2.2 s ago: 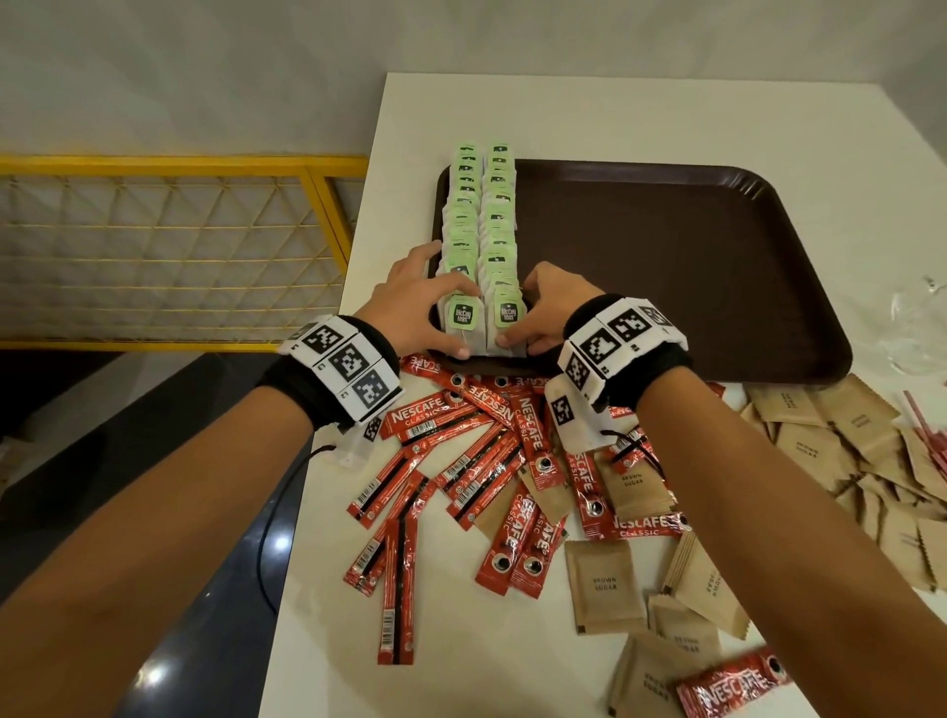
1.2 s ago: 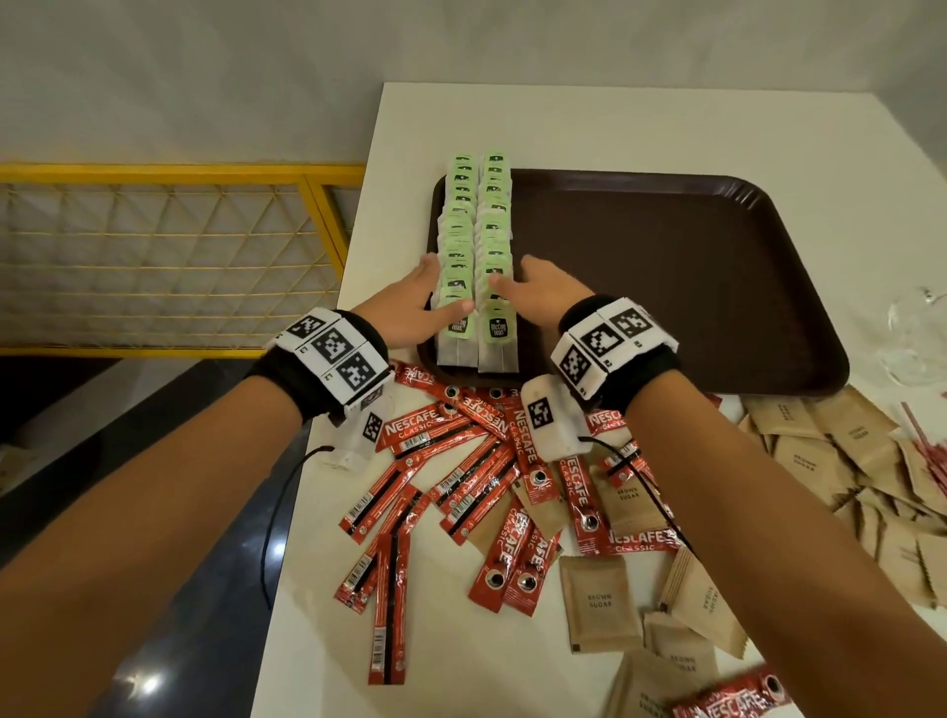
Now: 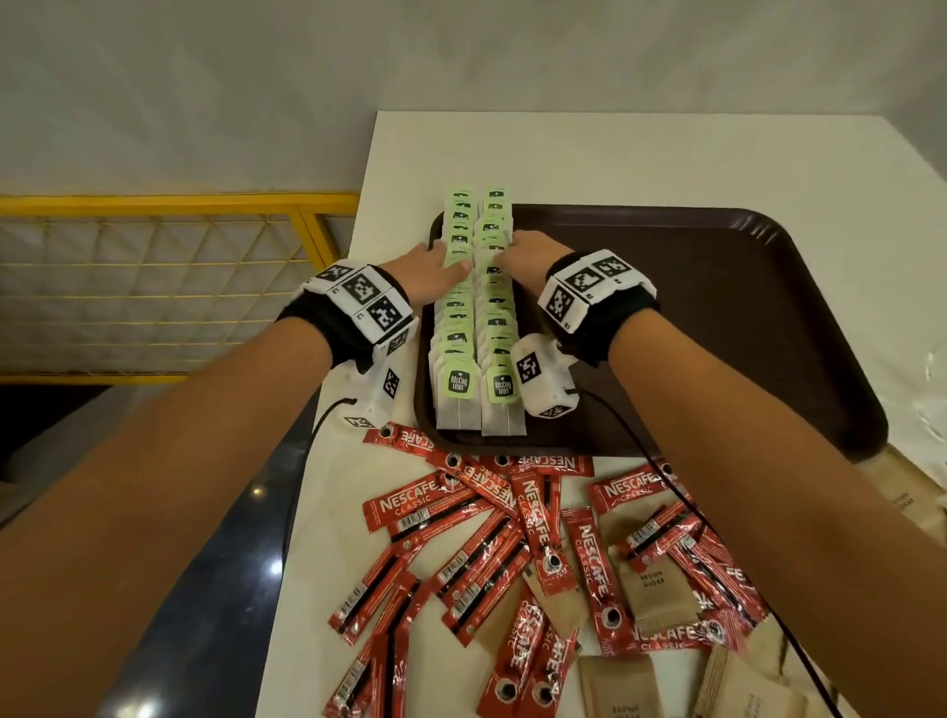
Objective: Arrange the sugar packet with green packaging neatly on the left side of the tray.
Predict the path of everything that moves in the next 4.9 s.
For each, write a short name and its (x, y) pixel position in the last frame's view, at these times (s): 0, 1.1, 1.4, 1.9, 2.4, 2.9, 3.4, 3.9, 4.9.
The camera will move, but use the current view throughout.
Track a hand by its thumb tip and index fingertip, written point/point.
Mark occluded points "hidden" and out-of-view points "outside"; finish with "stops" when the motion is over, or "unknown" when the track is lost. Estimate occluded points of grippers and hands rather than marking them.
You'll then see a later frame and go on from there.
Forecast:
left hand: (472, 262)/(437, 247) (456, 241)/(422, 210) (463, 290)/(436, 279) (466, 336)/(428, 303) (470, 411)/(453, 365) (481, 405)/(477, 347) (474, 413)/(467, 346) (469, 425)/(459, 381) (472, 395)/(463, 337)
right hand: (504, 253)/(505, 258) (510, 236)/(530, 223) (505, 282)/(504, 291) (501, 333)/(511, 325) (488, 427)/(512, 342) (495, 412)/(516, 348) (492, 429)/(521, 362) (481, 442)/(520, 370) (493, 433)/(527, 367)

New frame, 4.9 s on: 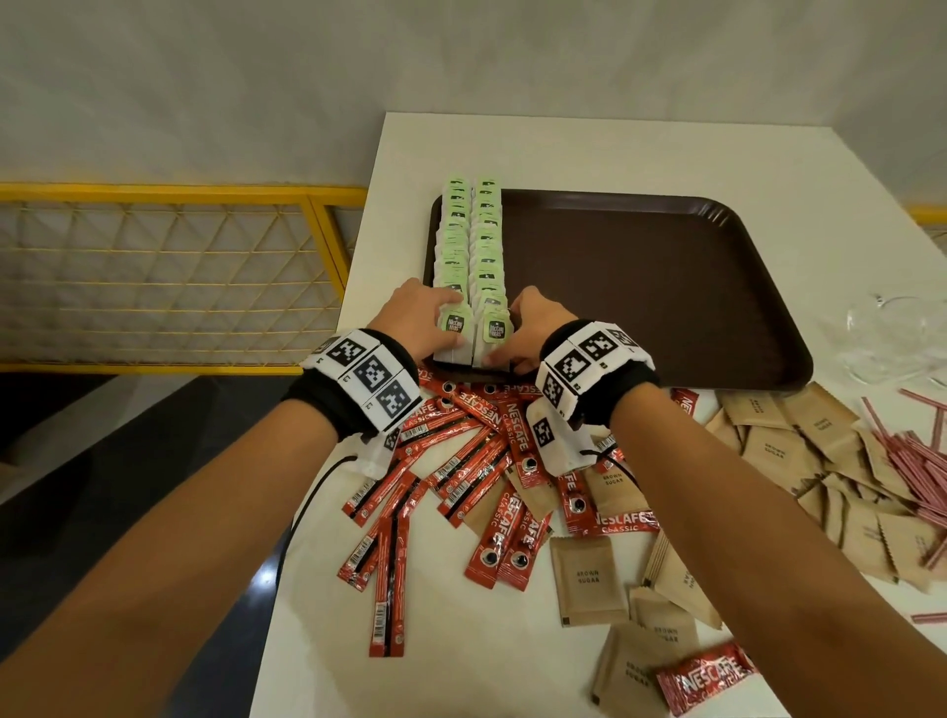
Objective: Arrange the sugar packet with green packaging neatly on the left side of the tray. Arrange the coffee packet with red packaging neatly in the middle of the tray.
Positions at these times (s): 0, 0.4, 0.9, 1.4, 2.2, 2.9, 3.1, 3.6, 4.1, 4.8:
bunch of red coffee sticks: (442, 440) (442, 440) (442, 440) (442, 440) (442, 440) (450, 428) (462, 436) (479, 419) (427, 385) (448, 353)
left hand: (465, 336)/(458, 290) (462, 347)/(461, 281) (470, 343)/(462, 308) (448, 308)/(458, 305) (460, 335)/(449, 305) (469, 468)/(441, 395) (469, 472)/(445, 403) (486, 435)/(472, 440) (443, 381)/(458, 382) (473, 338)/(494, 347)
right hand: (483, 364)/(512, 317) (485, 362)/(509, 317) (484, 357)/(510, 315) (491, 357)/(513, 312) (489, 355)/(510, 319) (476, 437)/(528, 418) (494, 439)/(518, 413) (511, 414)/(535, 398) (523, 366)/(535, 366) (485, 359)/(475, 359)

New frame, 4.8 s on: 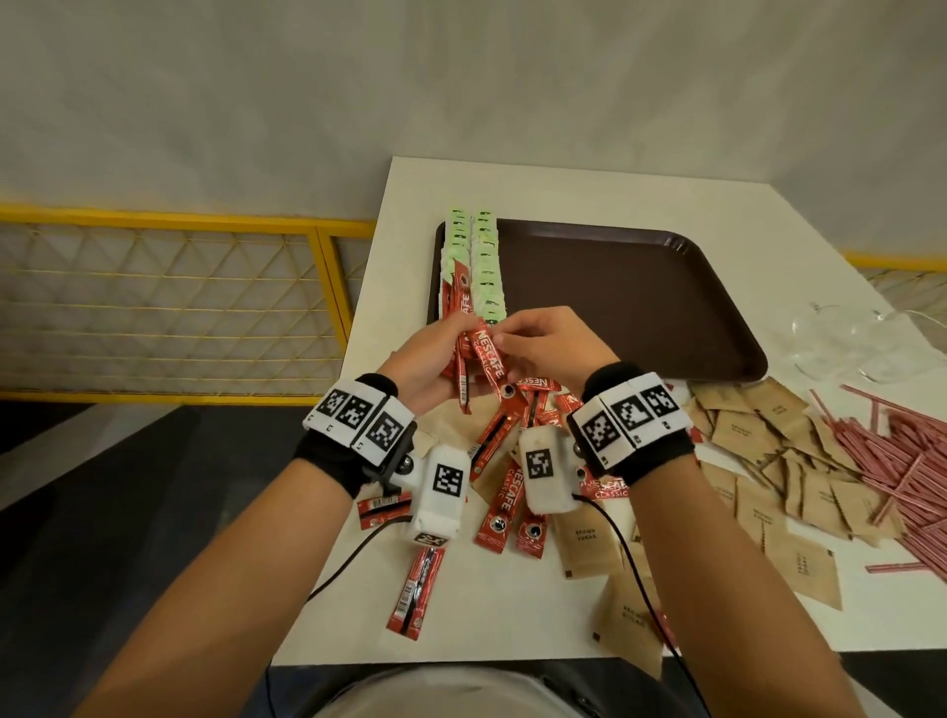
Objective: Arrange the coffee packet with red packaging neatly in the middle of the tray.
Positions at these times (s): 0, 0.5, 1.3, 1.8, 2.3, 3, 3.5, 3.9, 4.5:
bunch of red coffee sticks: (460, 333) (415, 331) (433, 344) (448, 345) (468, 353) (514, 363) (540, 363) (531, 358) (519, 358)
left hand: (482, 320)/(499, 329) (428, 305)/(431, 303) (459, 306)/(470, 311) (469, 318)/(473, 314) (498, 333)/(500, 338) (545, 356)/(549, 345) (571, 360)/(575, 353) (557, 352)/(566, 353) (550, 340)/(557, 337)
right hand: (493, 338)/(483, 340) (481, 401)/(465, 375) (489, 330)/(490, 320) (540, 422)/(572, 400) (552, 399)/(549, 374) (640, 468)/(626, 422) (692, 624)/(667, 581) (692, 467)/(716, 467) (558, 340)/(538, 341)

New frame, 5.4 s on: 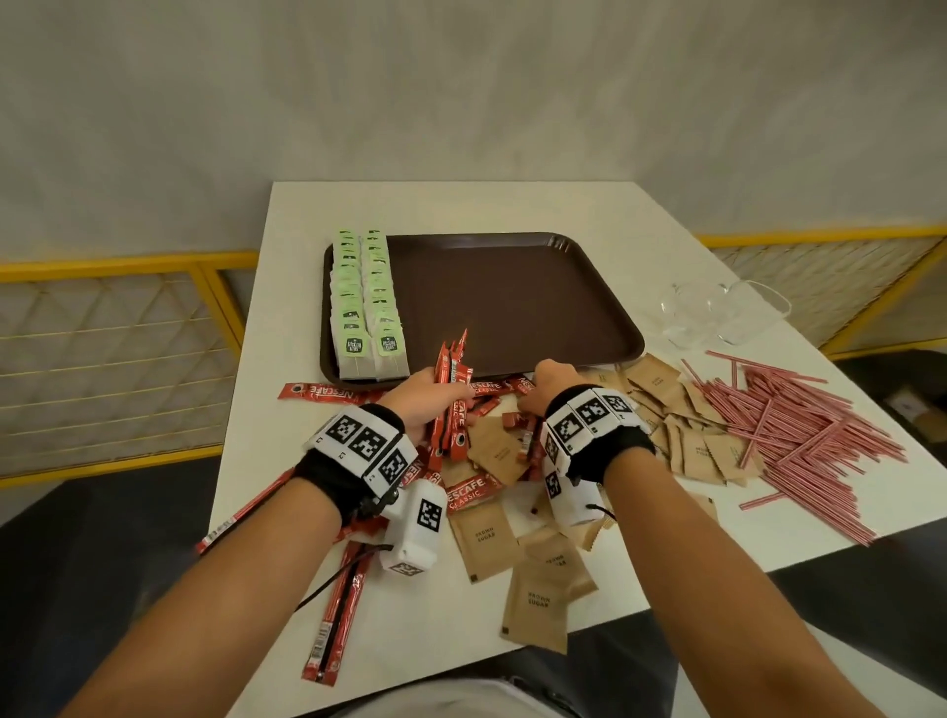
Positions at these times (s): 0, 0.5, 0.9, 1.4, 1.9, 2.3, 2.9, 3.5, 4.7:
bunch of red coffee sticks: (450, 394) (448, 361) (456, 347) (425, 322) (391, 292) (373, 243) (333, 227) (358, 232) (345, 228)
red Nescafe coffee stick: hidden hidden hidden hidden hidden hidden (402, 233) (394, 239) (381, 206)
left hand: (476, 390)/(475, 387) (475, 339)/(474, 343) (490, 345)/(499, 333) (453, 308)/(462, 305) (409, 264)/(420, 253) (374, 200)/(388, 213) (353, 204)/(348, 201) (362, 202)/(379, 204) (355, 196)/(359, 203)
right hand: (524, 400)/(538, 389) (530, 327)/(535, 313) (476, 291)/(485, 277) (467, 282)/(454, 284) (406, 285)/(409, 257) (400, 236)/(394, 223) (380, 201)/(364, 202) (378, 205)/(367, 208) (387, 216)/(393, 206)

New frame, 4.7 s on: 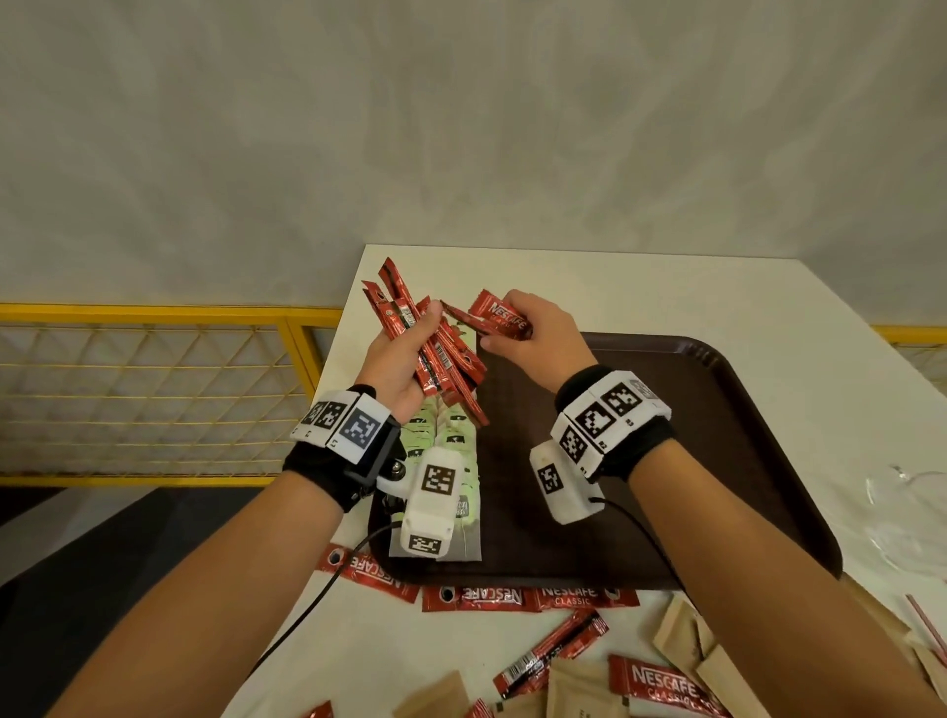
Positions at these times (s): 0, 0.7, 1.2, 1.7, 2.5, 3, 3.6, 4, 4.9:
bunch of red coffee sticks: (426, 340) (429, 335) (377, 352) (393, 372) (396, 370) (399, 364) (398, 362) (399, 364) (418, 355)
red Nescafe coffee stick: (500, 314) (530, 310) (506, 324) (499, 340) stops
red Nescafe coffee stick: (473, 320) (493, 301) (512, 307) (502, 319) (508, 324) (503, 347) stops
left hand: (442, 307)/(447, 308) (464, 321)/(452, 308) (388, 310)/(390, 322) (411, 336)/(417, 348) (416, 334)/(417, 340) (418, 327)/(420, 332) (416, 327)/(417, 330) (418, 328)/(418, 331) (444, 322)/(448, 323)
right hand: (479, 333)/(489, 319) (497, 315)/(501, 319) (516, 322)/(519, 315) (513, 330)/(515, 323) (512, 322)/(517, 339) (526, 340)/(521, 336) (518, 337)/(511, 333) (514, 340)/(515, 335) (474, 350)/(476, 346)

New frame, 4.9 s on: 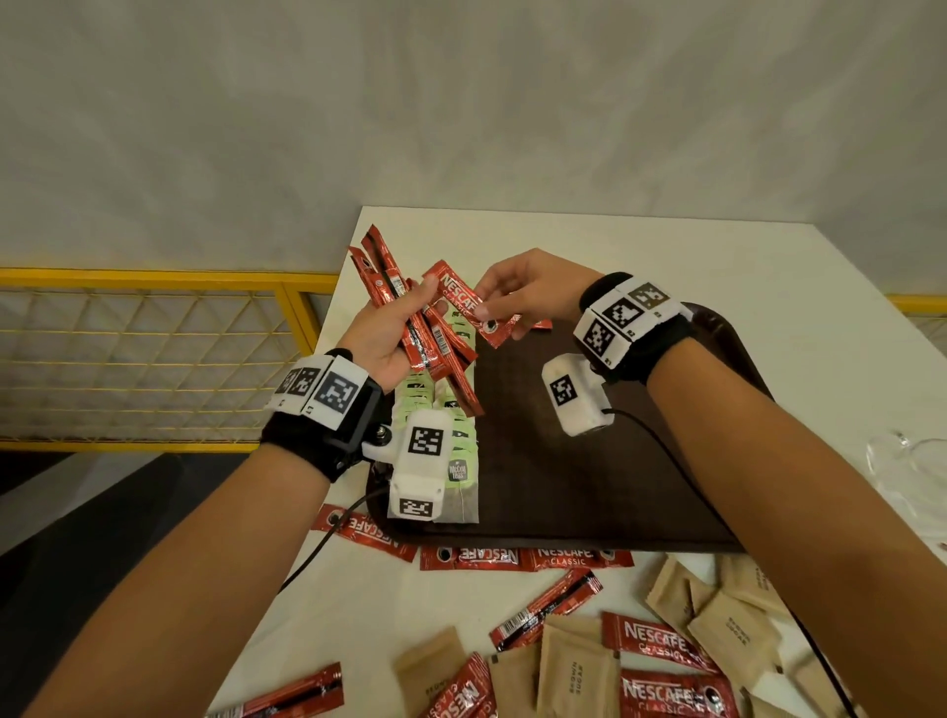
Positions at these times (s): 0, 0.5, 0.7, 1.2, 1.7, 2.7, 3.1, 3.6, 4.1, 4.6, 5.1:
bunch of red coffee sticks: (414, 318) (404, 321) (398, 318) (393, 321) (399, 323) (399, 325) (401, 327) (405, 316) (379, 298) (409, 286) (445, 322)
red Nescafe coffee stick: (471, 302) (524, 335) (510, 326) (503, 322) (504, 326) (500, 317) (508, 325) stops
red Nescafe coffee stick: hidden hidden hidden hidden hidden hidden hidden (458, 346) (509, 290) (506, 296) (497, 313)
left hand: (441, 284)/(446, 286) (415, 275)/(412, 293) (412, 276)/(407, 295) (407, 281)/(402, 295) (414, 281)/(410, 296) (416, 283)/(413, 300) (413, 282)/(410, 300) (411, 267)/(430, 282) (379, 265)/(397, 282) (435, 253)/(444, 269) (491, 310)/(501, 313)
right hand: (472, 313)/(474, 309) (542, 335)/(531, 325) (531, 326)/(529, 316) (527, 325)/(525, 317) (520, 328)/(538, 322) (520, 311)/(527, 295) (508, 291)/(517, 288) (439, 352)/(442, 316) (494, 286)/(506, 278) (491, 302)/(491, 290) (513, 304)/(483, 281)

